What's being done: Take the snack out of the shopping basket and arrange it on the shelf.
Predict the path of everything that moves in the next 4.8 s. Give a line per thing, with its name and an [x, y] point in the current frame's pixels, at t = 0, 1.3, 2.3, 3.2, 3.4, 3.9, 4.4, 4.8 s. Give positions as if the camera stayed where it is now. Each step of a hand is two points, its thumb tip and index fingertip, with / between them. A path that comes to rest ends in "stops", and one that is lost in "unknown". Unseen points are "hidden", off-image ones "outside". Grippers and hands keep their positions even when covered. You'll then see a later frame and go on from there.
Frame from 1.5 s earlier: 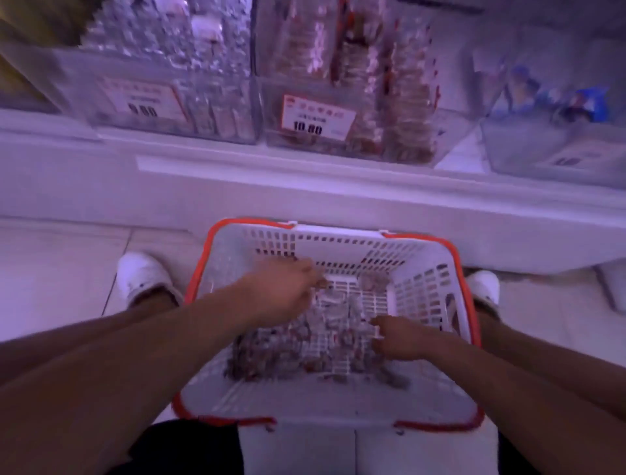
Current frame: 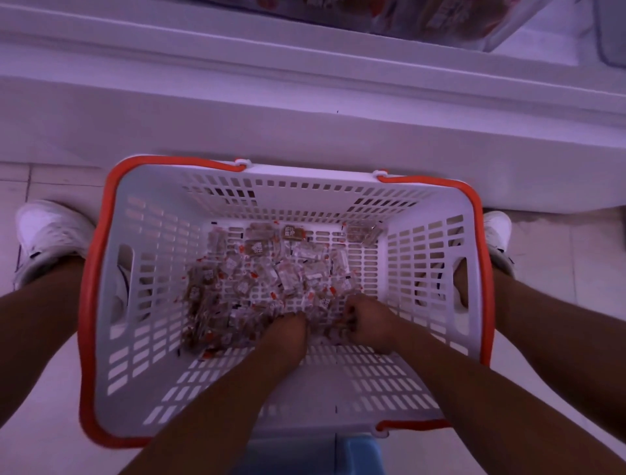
bunch of clear-wrapped hawthorn snacks: [328, 323] [315, 165] [298, 133] [322, 113] [322, 115] [307, 112] [332, 109] [333, 91]
left hand: [301, 325]/[301, 322] [305, 67]/[294, 102] unknown
right hand: [348, 322]/[347, 335] [402, 190]/[296, 138] [372, 56]/[257, 108] unknown

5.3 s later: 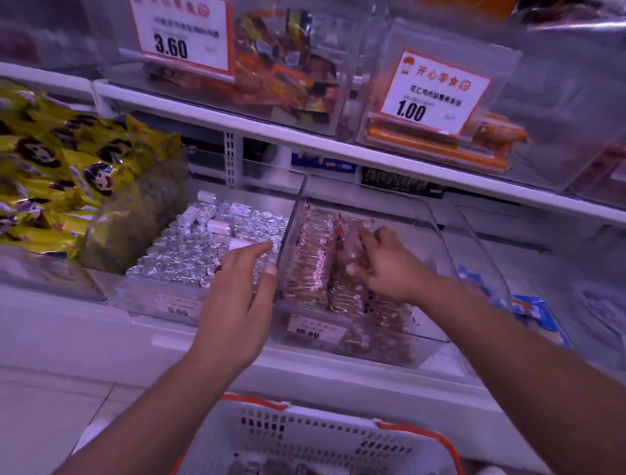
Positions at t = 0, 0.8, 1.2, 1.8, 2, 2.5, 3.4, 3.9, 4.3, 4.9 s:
bunch of clear-wrapped hawthorn snacks: hidden hidden hidden hidden hidden outside outside outside outside [350, 429]
left hand: [267, 264]/[270, 242] [282, 279]/[278, 247] [280, 280]/[273, 247] outside outside/[272, 474] outside/[270, 465] outside outside/[257, 466] outside/[244, 456] [346, 407]/[362, 420]
right hand: [349, 267]/[358, 230] [339, 276]/[351, 236] [349, 283]/[355, 228] outside outside outside outside outside outside [348, 441]/[344, 425]

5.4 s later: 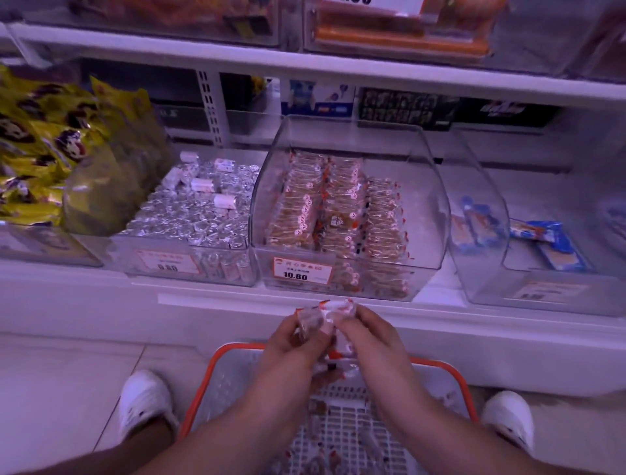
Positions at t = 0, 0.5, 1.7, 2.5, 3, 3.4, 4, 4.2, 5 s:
bunch of clear-wrapped hawthorn snacks: [328, 331] [338, 328] [337, 219] [338, 220] [338, 225] stops
left hand: [332, 325]/[336, 315] [322, 330]/[332, 319] [240, 229]/[244, 205] [249, 239]/[251, 209] [254, 248]/[247, 214] [265, 294]/[275, 256] outside outside outside
right hand: [335, 316]/[324, 315] [362, 294]/[341, 308] [335, 241]/[327, 199] [336, 245]/[341, 195] [334, 255]/[339, 191] [376, 257]/[358, 241] outside/[293, 469] outside outside

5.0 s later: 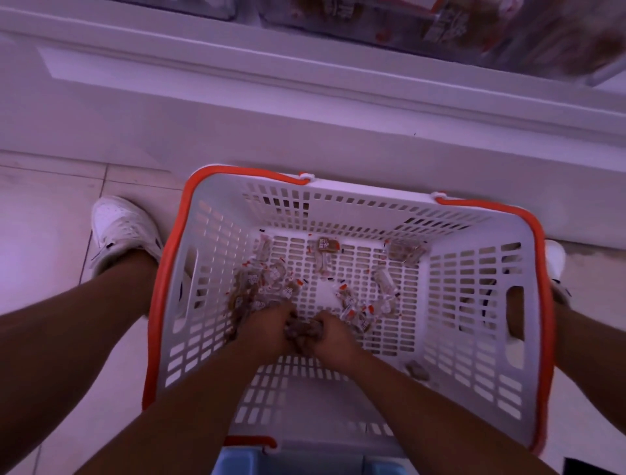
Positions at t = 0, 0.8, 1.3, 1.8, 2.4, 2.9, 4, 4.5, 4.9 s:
bunch of clear-wrapped hawthorn snacks: [303, 331] [453, 284] [462, 174] [426, 203] [504, 146] [460, 90] [469, 143] [479, 125] [471, 93]
left hand: [301, 342]/[296, 323] [415, 180]/[398, 193] [433, 150]/[449, 145] [491, 33]/[436, 68] [452, 97]/[460, 73] [413, 7]/outside [413, 13]/[460, 102] outside outside
right hand: [303, 340]/[311, 335] [594, 263]/[548, 262] [473, 152]/[489, 125] [397, 241]/[423, 37] [616, 56]/outside [550, 111]/outside [536, 124]/outside [498, 120]/[417, 59] [574, 84]/[470, 81]

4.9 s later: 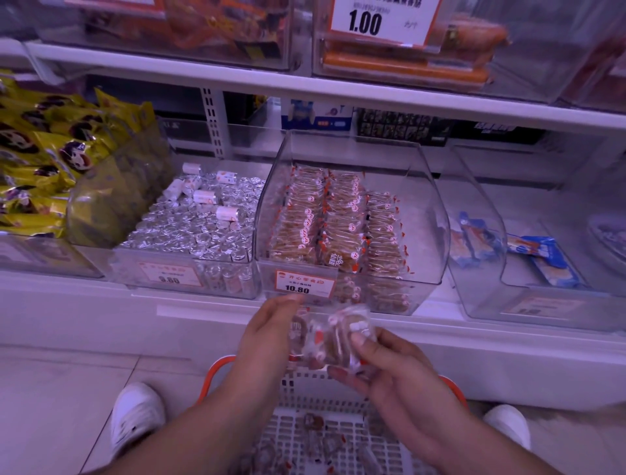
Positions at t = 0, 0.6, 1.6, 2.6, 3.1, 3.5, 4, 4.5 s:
bunch of clear-wrapped hawthorn snacks: [335, 338] [345, 339] [338, 251] [331, 251] [338, 254] [336, 249] [322, 251] hidden
clear-wrapped hawthorn snack packet: hidden [320, 350] [275, 299] [277, 302] [275, 302] [274, 302] [272, 299] [267, 295]
left hand: [302, 298]/[312, 301] [324, 305]/[341, 299] [270, 280]/[281, 257] [275, 282]/[285, 261] [272, 283]/[283, 262] [269, 282]/[282, 262] [267, 281]/[280, 260] [263, 276]/[269, 250]
right hand: [351, 341]/[336, 332] [342, 343]/[325, 328] [343, 258]/[328, 230] [339, 265]/[343, 262] [342, 271]/[337, 259] [346, 251]/[326, 244] [310, 254]/[305, 252] [270, 260]/[273, 255]

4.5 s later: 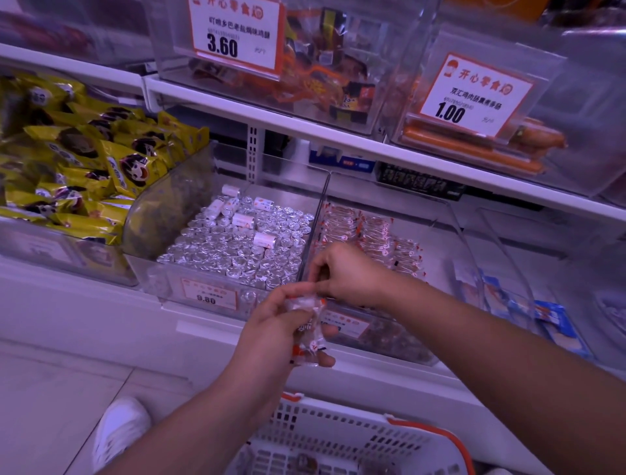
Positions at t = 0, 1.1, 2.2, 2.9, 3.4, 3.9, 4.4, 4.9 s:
clear-wrapped hawthorn snack packet: [307, 330] [409, 240] stops
bunch of clear-wrapped hawthorn snacks: hidden hidden hidden outside outside outside outside [315, 471]
left hand: [310, 311]/[319, 287] [322, 270]/[324, 240] [370, 400]/[381, 391] outside/[323, 459] outside/[285, 466] outside outside [307, 446]/[321, 441]
right hand: [307, 293]/[310, 289] [407, 235]/[412, 222] outside/[370, 458] outside outside/[345, 467] outside outside outside

